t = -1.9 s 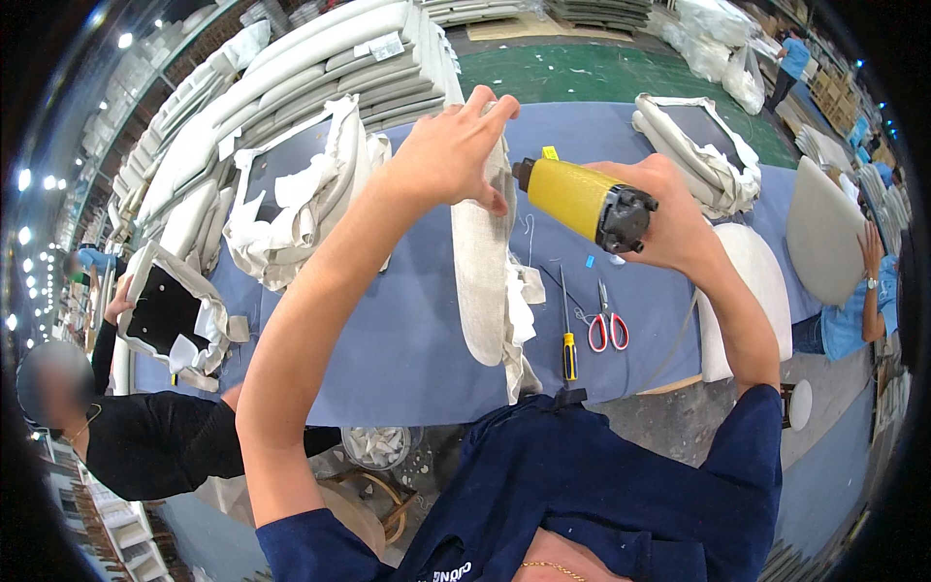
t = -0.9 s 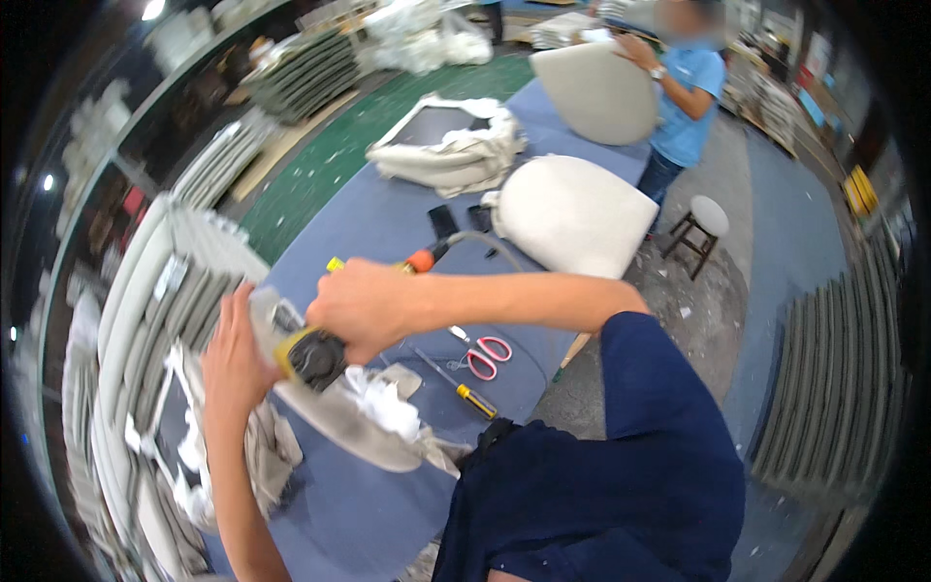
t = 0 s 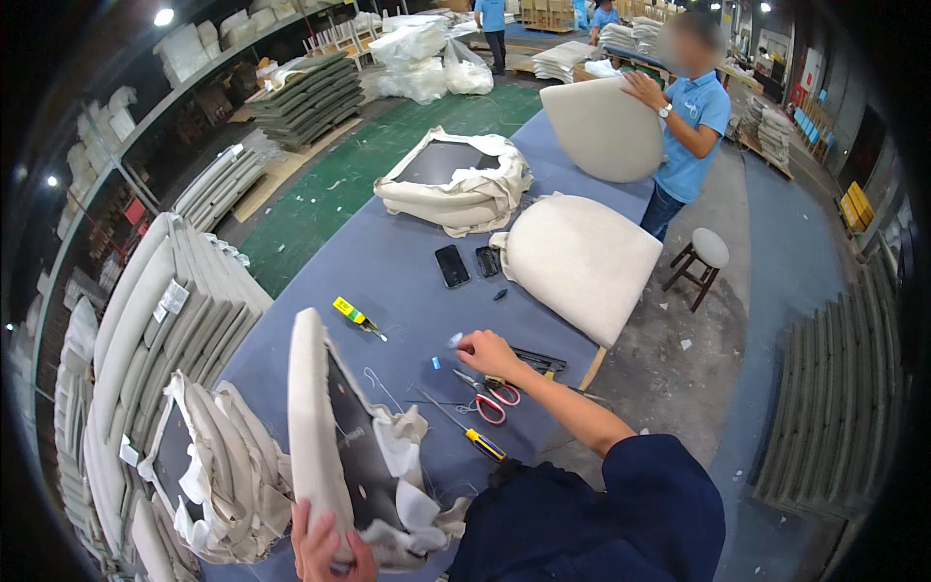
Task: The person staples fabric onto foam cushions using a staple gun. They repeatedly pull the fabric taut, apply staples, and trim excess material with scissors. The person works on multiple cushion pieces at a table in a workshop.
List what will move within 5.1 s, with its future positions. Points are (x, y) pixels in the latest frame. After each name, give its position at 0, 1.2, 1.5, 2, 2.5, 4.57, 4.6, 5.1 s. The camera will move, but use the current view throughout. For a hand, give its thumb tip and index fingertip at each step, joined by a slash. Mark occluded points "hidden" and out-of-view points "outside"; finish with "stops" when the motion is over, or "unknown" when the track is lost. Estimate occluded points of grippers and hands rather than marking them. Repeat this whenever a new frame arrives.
beige fabric-covered seat cushion: (349, 451) (380, 421) (351, 429) (338, 474) (333, 470) (315, 460) (317, 460) (327, 464)
yellow and black pneumatic staple gun: (521, 367) (521, 367) (521, 367) (521, 367) (521, 367) (525, 372) (525, 372) (505, 338)
left hand: (356, 529)/(333, 530) (334, 481)/(295, 451) (423, 497)/(353, 466) (422, 520)/(358, 516) (434, 520)/(367, 519) (249, 446)/(224, 397) (249, 446)/(224, 397) (285, 415)/(258, 360)
right hand: (459, 357)/(461, 346) (380, 435)/(372, 356) (366, 479)/(355, 400) (282, 401)/(262, 399) (290, 448)/(273, 433) (494, 387)/(498, 351) (507, 386)/(511, 352) (483, 342)/(488, 336)

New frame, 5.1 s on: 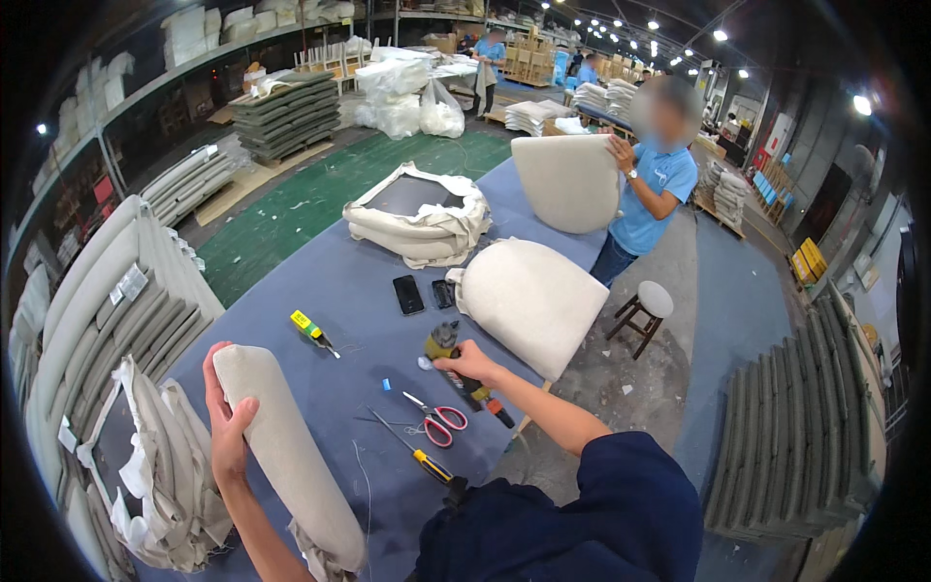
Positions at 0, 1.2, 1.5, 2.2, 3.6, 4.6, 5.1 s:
beige fabric-covered seat cushion: (288, 458) (359, 415) (343, 440) (282, 536) (293, 539) (317, 374) (254, 350)
yellow and black pneumatic staple gun: (458, 364) (353, 342) (352, 369) (457, 386) stops
left hand: (253, 401)/(228, 345) (313, 381)/(281, 314) (312, 407)/(272, 334) outside outside (397, 567)/(342, 563) (236, 480)/(196, 491)
right hand: (437, 366)/(441, 361) (377, 371)/(363, 338) (367, 392)/(360, 362) (444, 366)/(450, 356) (313, 427)/(310, 434) (360, 404)/(344, 416) (350, 345)/(347, 351)

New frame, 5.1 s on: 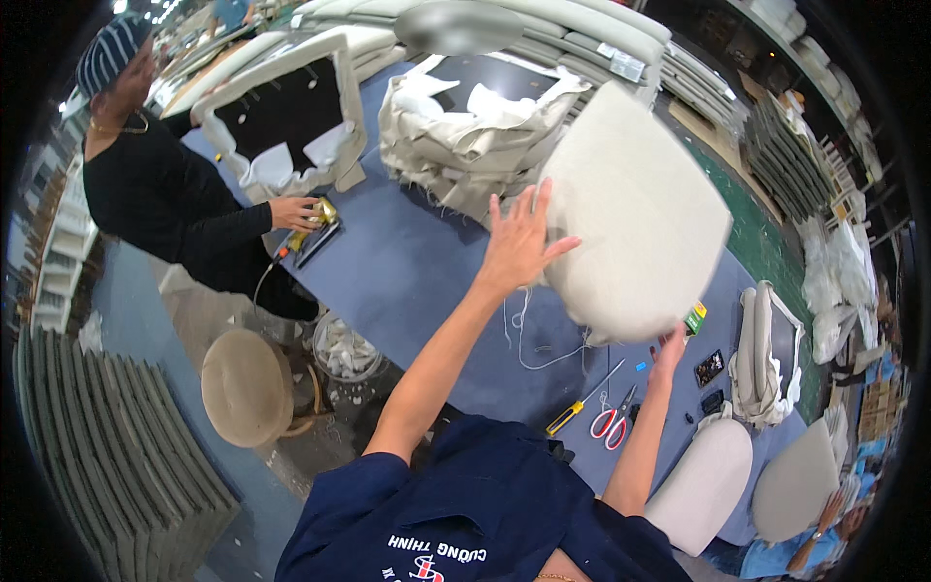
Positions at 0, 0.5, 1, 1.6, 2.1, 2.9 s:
beige fabric-covered seat cushion: (634, 218) (601, 227) stops
left hand: (571, 238)/(540, 188) (505, 368)/(476, 311) (507, 373)/(474, 311) unknown
right hand: (679, 327)/(669, 322) (582, 357)/(594, 349) (576, 345)/(598, 332) stops

